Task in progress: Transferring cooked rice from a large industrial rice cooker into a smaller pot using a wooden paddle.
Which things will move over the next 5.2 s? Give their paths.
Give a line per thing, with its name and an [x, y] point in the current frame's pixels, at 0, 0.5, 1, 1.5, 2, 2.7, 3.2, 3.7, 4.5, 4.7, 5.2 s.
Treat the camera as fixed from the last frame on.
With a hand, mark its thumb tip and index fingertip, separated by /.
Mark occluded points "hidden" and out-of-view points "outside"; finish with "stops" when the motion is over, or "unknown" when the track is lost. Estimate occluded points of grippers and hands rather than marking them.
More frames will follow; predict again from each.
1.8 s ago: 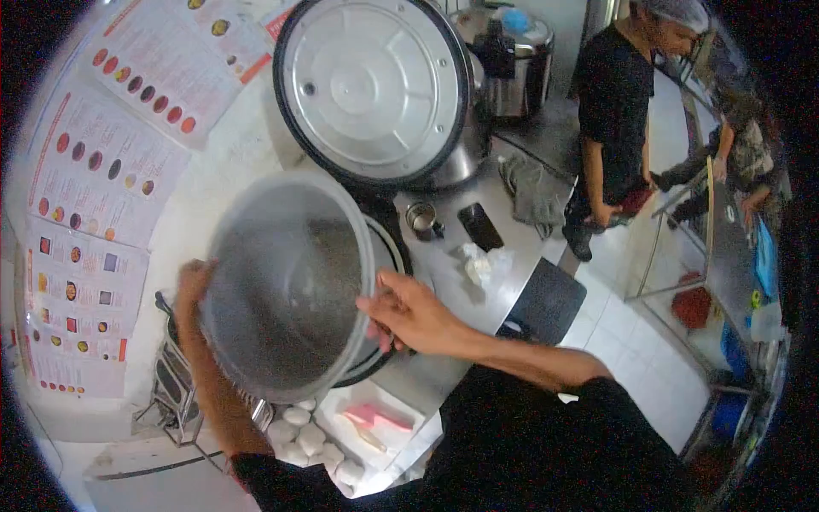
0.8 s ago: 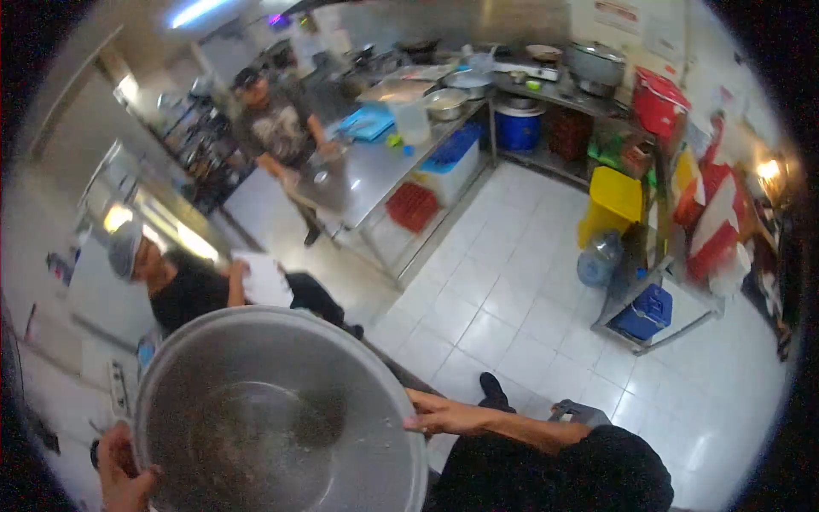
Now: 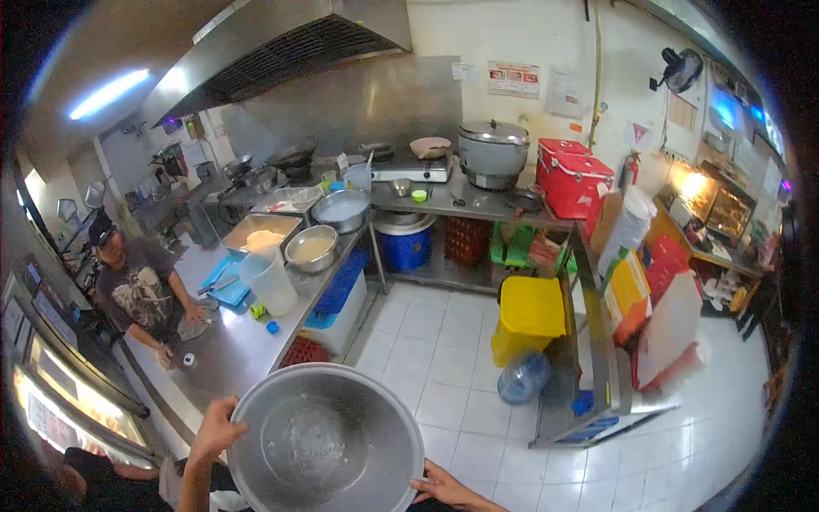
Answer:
grey metal inner pot: [326, 442] [401, 288] [455, 227] [496, 220] [505, 217] [465, 205] [451, 185] stops
black-handled scissors: [457, 200] [457, 200] [457, 200] [457, 200] [462, 224] [425, 203] hidden hidden hidden hidden hidden
left hand: [246, 429]/[244, 419] [357, 265]/[358, 258] [422, 212]/[423, 211] [467, 185]/[471, 197] [469, 226]/[473, 222] [423, 204]/[424, 203] [412, 205]/[414, 212] [441, 278]/[441, 283] [439, 277]/[439, 279] [436, 277]/[437, 278] [452, 274]/[447, 278]
right hand: [411, 478]/[407, 461] [455, 336]/[457, 329] [494, 239]/[498, 237] [516, 207]/[521, 208] [515, 205]/[519, 207] [485, 205]/[489, 209] [494, 122]/[498, 118] [501, 110]/[504, 114] [500, 101]/[506, 105] [499, 101]/[505, 106] [497, 96]/[500, 100]

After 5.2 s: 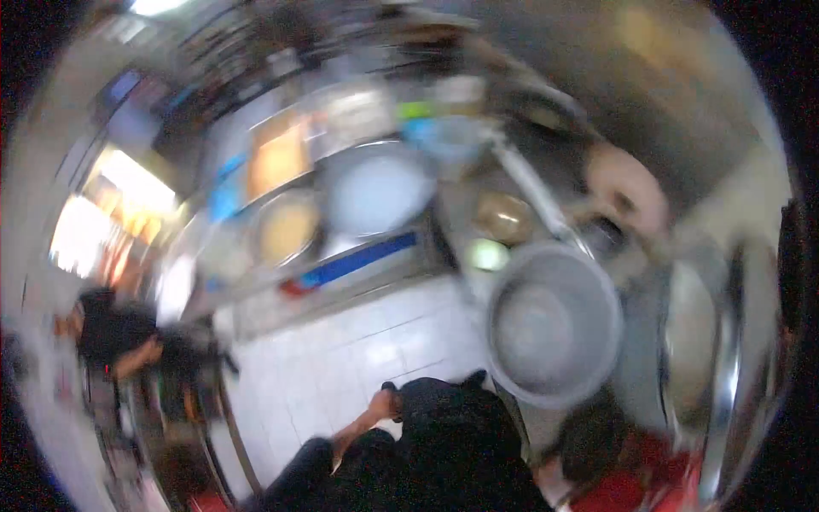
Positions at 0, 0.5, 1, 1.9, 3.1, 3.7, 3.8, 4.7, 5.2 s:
large steel rice cooker lid: [740, 371] [477, 384] [200, 302] [167, 457] outside outside outside hidden hidden
left hand: [399, 411]/[392, 406] [346, 436]/[345, 434] [342, 464]/[347, 466] [368, 421]/[373, 418] [255, 494]/[256, 487] [234, 503]/[235, 495] [223, 494]/[224, 486] [246, 419]/[253, 412] [331, 398]/[336, 393]

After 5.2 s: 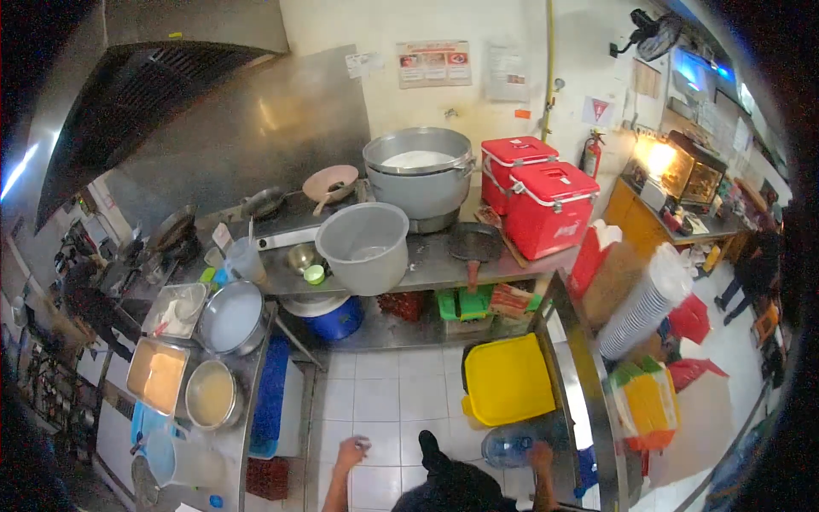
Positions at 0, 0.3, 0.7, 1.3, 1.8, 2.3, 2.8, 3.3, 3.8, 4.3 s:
grey metal inner pot: [363, 246] [363, 246] [363, 246] [367, 248] [367, 247] [371, 255] [369, 257] [369, 258] [369, 264] [367, 272]
wooden rice paddle with plastic-wrapped blade: [499, 233] [499, 233] [499, 233] [512, 238] [507, 224] [500, 154] [451, 144] [444, 142] [447, 136] [443, 147]
left hand: [369, 446]/[367, 442] [313, 408]/[317, 408] [301, 286]/[308, 294] [328, 272]/[319, 271] [322, 265]/[323, 269] [317, 269]/[319, 275] [316, 270]/[317, 277] [314, 270]/[309, 284] [310, 277]/[310, 288] [304, 285]/[303, 299]
right hand: [526, 447]/[529, 447] [514, 315]/[517, 311] [517, 264]/[521, 258] [518, 258]/[520, 250] [518, 266]/[523, 264] [515, 177]/[518, 180] [452, 141]/[456, 134] [447, 130]/[452, 131] [447, 131]/[457, 122] [449, 149]/[458, 140]

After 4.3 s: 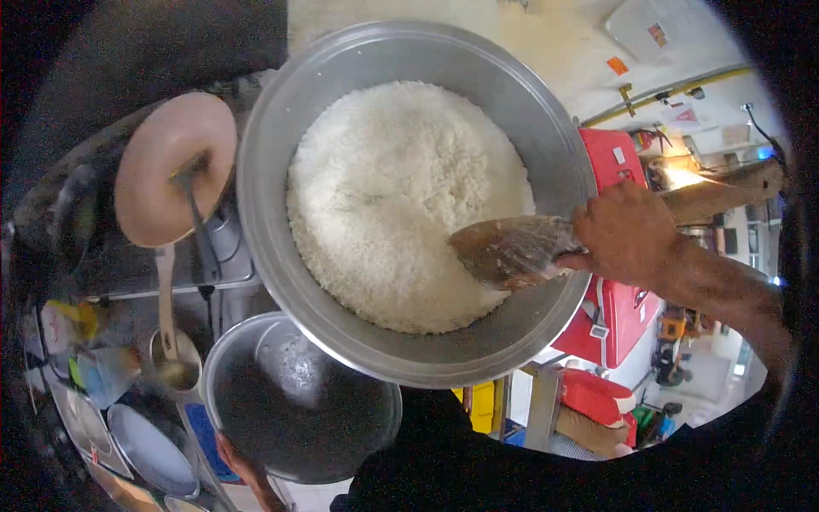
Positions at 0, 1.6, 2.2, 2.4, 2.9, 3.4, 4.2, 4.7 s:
grey metal inner pot: [302, 399] [304, 387] [304, 390] [304, 389] [300, 384] [299, 383] [301, 394] [301, 394]
wooden rice paddle with plastic-wrapped blade: [557, 243] [559, 271] [600, 234] [607, 238] [622, 242] [636, 246] [664, 292] [620, 208]
left hand: [220, 440]/[221, 432] [224, 429]/[223, 418] [219, 431]/[224, 421] [218, 429]/[225, 419] [226, 431]/[211, 418] [212, 429]/[214, 413] [637, 388]/[671, 297] [686, 256]/[649, 271]
right hand: [571, 271]/[600, 235] [580, 298]/[598, 284] [629, 270]/[651, 234] [640, 269]/[650, 237] [707, 267]/[684, 253] [709, 295]/[700, 268] [768, 376]/[755, 329] [698, 314]/[705, 290]

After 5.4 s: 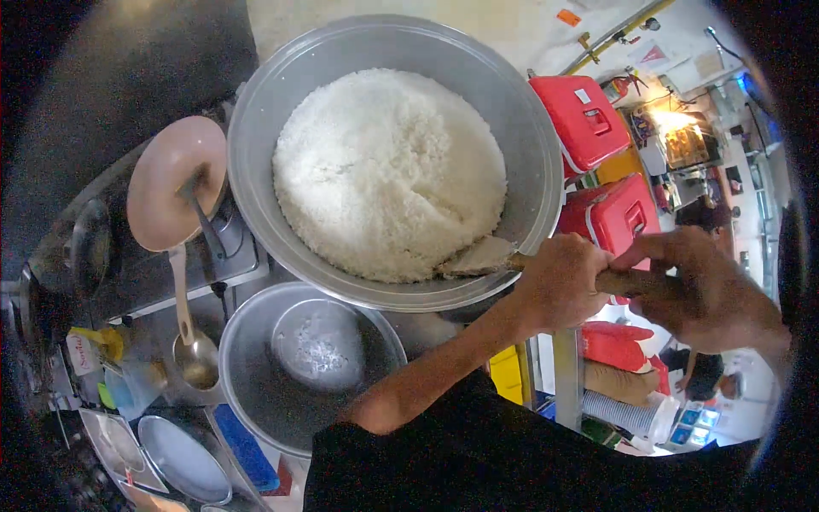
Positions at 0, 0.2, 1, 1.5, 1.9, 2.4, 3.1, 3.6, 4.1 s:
wooden rice paddle with plastic-wrapped blade: [518, 261] [512, 265] [511, 276] [515, 264] [502, 252] [493, 245] [596, 142] [611, 98] [541, 106]
left hand: [617, 287]/[612, 274] [603, 308]/[602, 286] [584, 335]/[588, 319] [582, 337]/[582, 315] [558, 341]/[563, 298] [517, 428]/[529, 390] [284, 466]/[281, 465] [249, 430]/[247, 415] [257, 439]/[247, 427]
right hand: [637, 296]/[622, 280] [629, 315]/[612, 308] [596, 367]/[587, 333] [578, 353]/[594, 346] [557, 332]/[575, 321] [558, 301]/[551, 268] unknown

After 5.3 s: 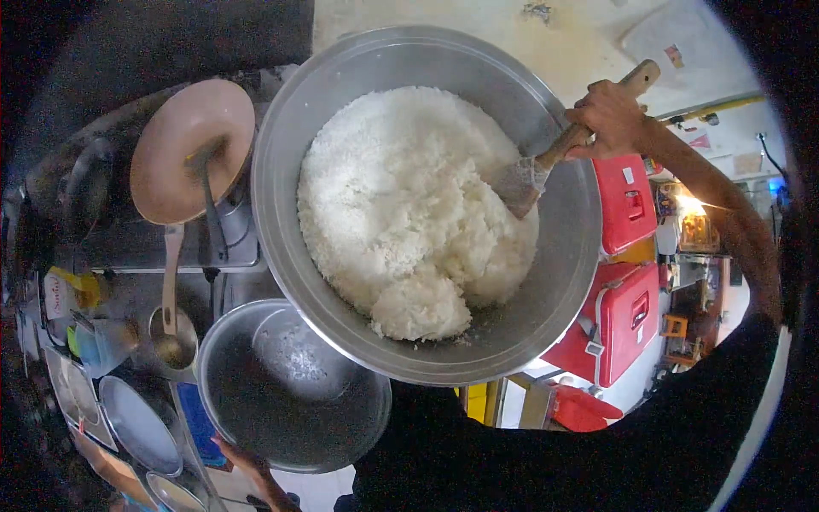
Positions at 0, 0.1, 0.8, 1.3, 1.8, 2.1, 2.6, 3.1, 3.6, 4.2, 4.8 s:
grey metal inner pot: [294, 387] [294, 386] [292, 379] [300, 385] [300, 387] [299, 386] [293, 390] [287, 396] [290, 387] [297, 365] [304, 358]
wooden rice paddle with plastic-wrapped blade: [550, 156] [551, 156] [541, 182] [527, 189] [546, 223] [533, 225] [531, 219] [560, 220] [601, 219] [642, 193] [321, 408]
left hand: [219, 443]/[218, 427] [219, 443]/[218, 428] [208, 432]/[215, 410] [213, 443]/[221, 424] [215, 444]/[216, 429] [211, 446]/[217, 427] [213, 440]/[221, 424] [212, 443]/[221, 430] [217, 436]/[210, 427] [221, 419]/[220, 408] [209, 424]/[223, 394]
right hand: [578, 151]/[586, 121] [574, 158]/[581, 126] [555, 175]/[553, 169] [558, 197]/[546, 185] [560, 229]/[547, 212] [548, 228]/[534, 215] [542, 226]/[529, 213] [578, 227]/[566, 211] [613, 224]/[612, 213] [654, 207]/[657, 197] [363, 420]/[328, 397]

